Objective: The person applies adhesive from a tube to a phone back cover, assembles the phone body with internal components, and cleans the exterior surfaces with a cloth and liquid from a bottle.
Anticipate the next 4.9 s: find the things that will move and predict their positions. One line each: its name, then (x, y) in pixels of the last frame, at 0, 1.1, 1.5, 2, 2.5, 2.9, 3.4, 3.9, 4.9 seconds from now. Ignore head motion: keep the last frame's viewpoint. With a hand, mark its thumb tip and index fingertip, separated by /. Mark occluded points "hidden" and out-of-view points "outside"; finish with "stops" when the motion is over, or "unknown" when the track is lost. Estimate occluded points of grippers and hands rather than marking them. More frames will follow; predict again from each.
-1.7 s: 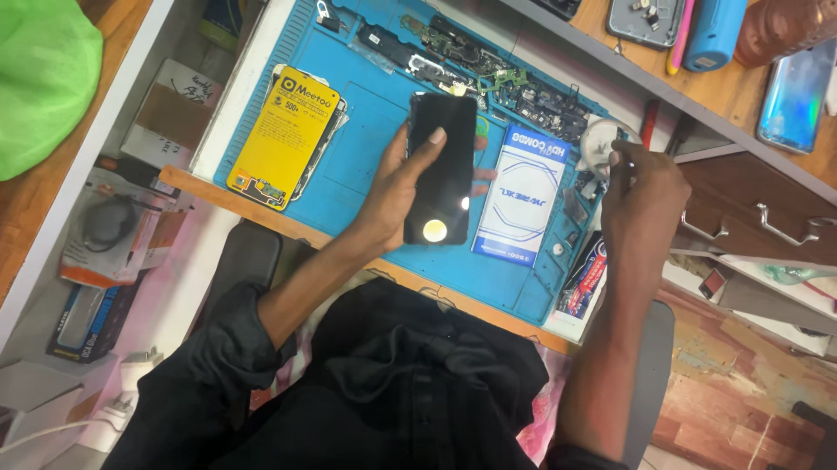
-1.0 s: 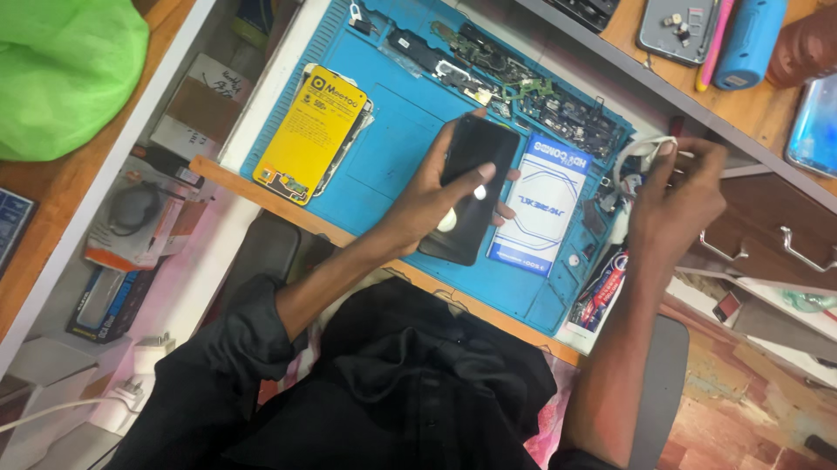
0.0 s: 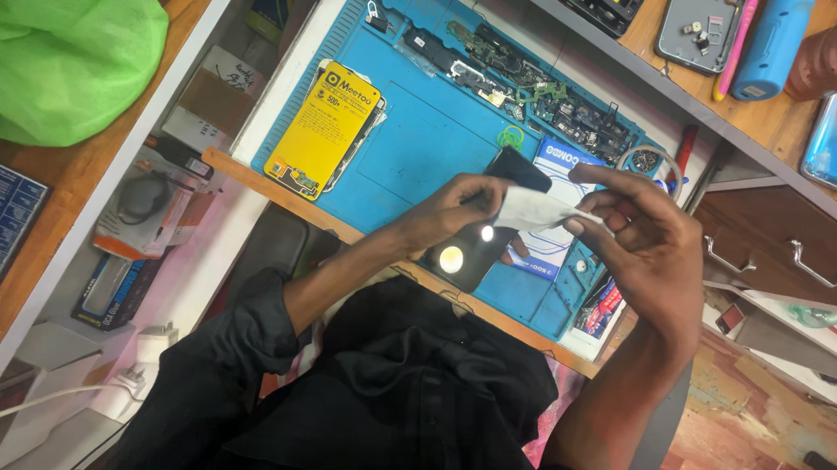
black smartphone: (485, 219) (480, 195) (475, 190) (476, 192) (480, 196) stops
small white cloth: (539, 209) (527, 198) (519, 189) (518, 193) (520, 201) stops
plastic bottle of reddish liquid: (816, 65) (816, 65) (827, 55) (805, 88) (649, 176) (650, 182) (648, 184) (661, 193) (668, 208)
left hand: (502, 198)/(531, 203) (516, 200)/(518, 202) (503, 189)/(505, 186) (508, 196)/(510, 187) (510, 210)/(515, 200) (510, 214)/(518, 199) (512, 218)/(517, 199) (509, 213)/(518, 194) (506, 214)/(517, 199)
right hand: (567, 226)/(581, 172) (545, 190)/(546, 184) (817, 85)/(831, 73) (735, 90)/(754, 75) (665, 132)/(663, 138) (668, 139)/(670, 156) (674, 156)/(673, 162) (680, 156)/(682, 167) (691, 176)/(694, 185)

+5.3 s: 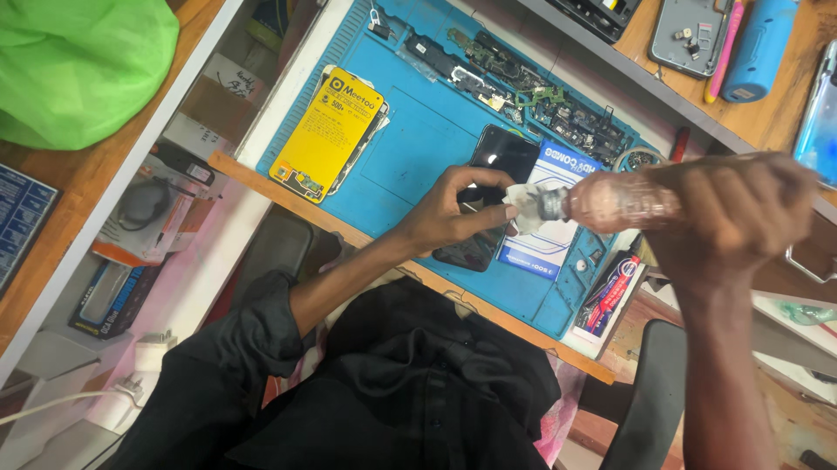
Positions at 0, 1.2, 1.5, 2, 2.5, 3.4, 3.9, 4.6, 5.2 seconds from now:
black smartphone: (485, 198) (485, 196) (484, 197) (489, 205) (467, 205) (454, 183) (465, 191) (480, 183) (487, 186)
small white cloth: (526, 206) (523, 207) (524, 209) (574, 135) (511, 142) (441, 214) (417, 266) (455, 265) (503, 271)
plastic bottle of reddish liquid: (647, 200) (815, 106) (786, 112) stops
left hand: (510, 215)/(517, 199) (510, 216)/(513, 201) (511, 220)/(512, 203) (492, 195)/(502, 132) (468, 149)/(512, 139) (446, 135)/(486, 106) (436, 131)/(487, 97) (467, 137)/(504, 100) (457, 107)/(497, 77)
right hand: (655, 167)/(677, 187) outside (554, 212)/(539, 200) (568, 157)/(578, 156) (515, 140)/(516, 134) (452, 214)/(462, 206) (412, 277)/(431, 260) (465, 272)/(472, 264) (508, 284)/(521, 273)

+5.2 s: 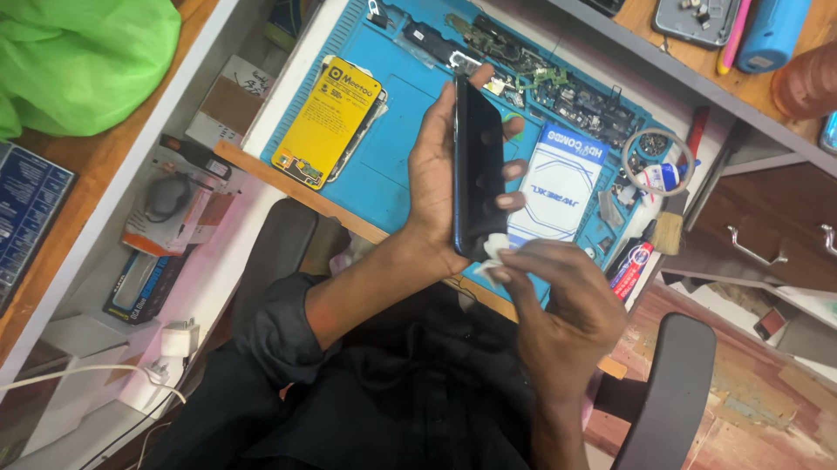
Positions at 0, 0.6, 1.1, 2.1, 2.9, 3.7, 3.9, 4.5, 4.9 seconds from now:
black smartphone: (480, 170) (481, 166) (487, 167) (538, 229) (537, 257) (535, 278) (519, 283) (514, 261) (502, 255)
small white cloth: (494, 253) (513, 253) (534, 244) (563, 253) (584, 257) (550, 238) (569, 243) (544, 260) (536, 213)
left hand: (444, 90)/(488, 61) (469, 101)/(473, 50) (450, 95)/(474, 46) (492, 169)/(552, 141) (510, 225)/(540, 184) (534, 266)/(550, 238) (515, 247)/(545, 239) (491, 219)/(543, 204) (485, 202)/(556, 186)
right hand: (500, 267)/(511, 254) (517, 254)/(521, 239) (539, 252)/(549, 242) (577, 251)/(585, 259) (598, 244)/(611, 252) (569, 244)/(582, 229) (580, 238)/(593, 224) (559, 254)/(566, 260) (529, 233)/(528, 225)

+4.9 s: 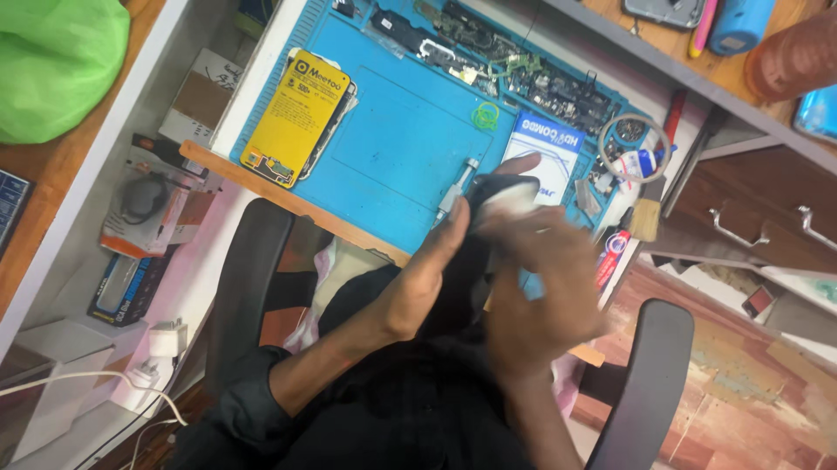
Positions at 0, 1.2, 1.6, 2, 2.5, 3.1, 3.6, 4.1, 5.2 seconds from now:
black smartphone: (473, 251) (446, 203) (428, 191) (443, 215) (421, 192) (478, 247) (484, 256) (476, 245) (468, 208)
small white cloth: (507, 206) (433, 243) (414, 264) (438, 248) (420, 260) (494, 165) (513, 155) (533, 168) (491, 236)
left hand: (451, 198)/(528, 178) (396, 174)/(455, 123) (353, 148)/(433, 101) (390, 153)/(482, 135) (370, 121)/(458, 94) (458, 185)/(481, 155) (472, 191)/(511, 190) (474, 177)/(528, 172) (426, 144)/(503, 131)
right hand: (503, 227)/(499, 219) (433, 253)/(447, 244) (415, 262)/(427, 257) (447, 252)/(432, 256) (438, 268)/(434, 266) (506, 183)/(500, 175) (530, 169)/(524, 172) (542, 176)/(541, 166) (496, 261)/(499, 256)

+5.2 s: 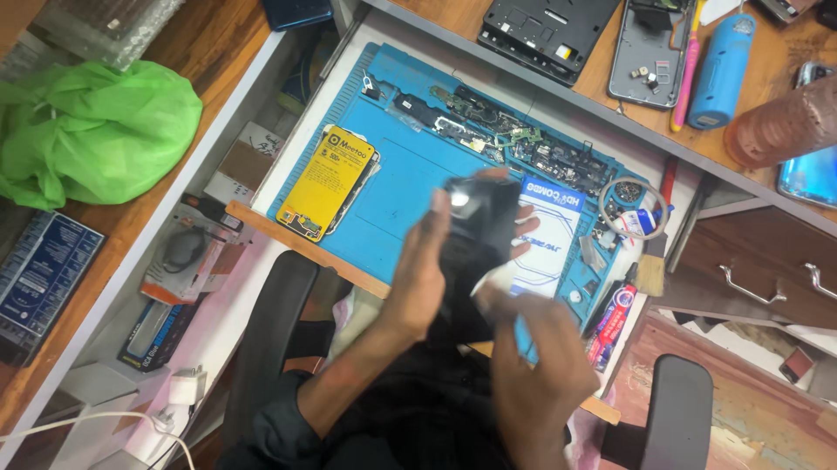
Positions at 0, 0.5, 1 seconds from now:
black smartphone: (472, 256) (470, 251) (449, 236)
small white cloth: (494, 281) (489, 313) (438, 283)
left hand: (434, 201)/(501, 188) (422, 193)/(489, 176) (403, 166)/(477, 149)
right hand: (499, 304)/(502, 299) (497, 323)/(501, 316) (455, 296)/(439, 289)

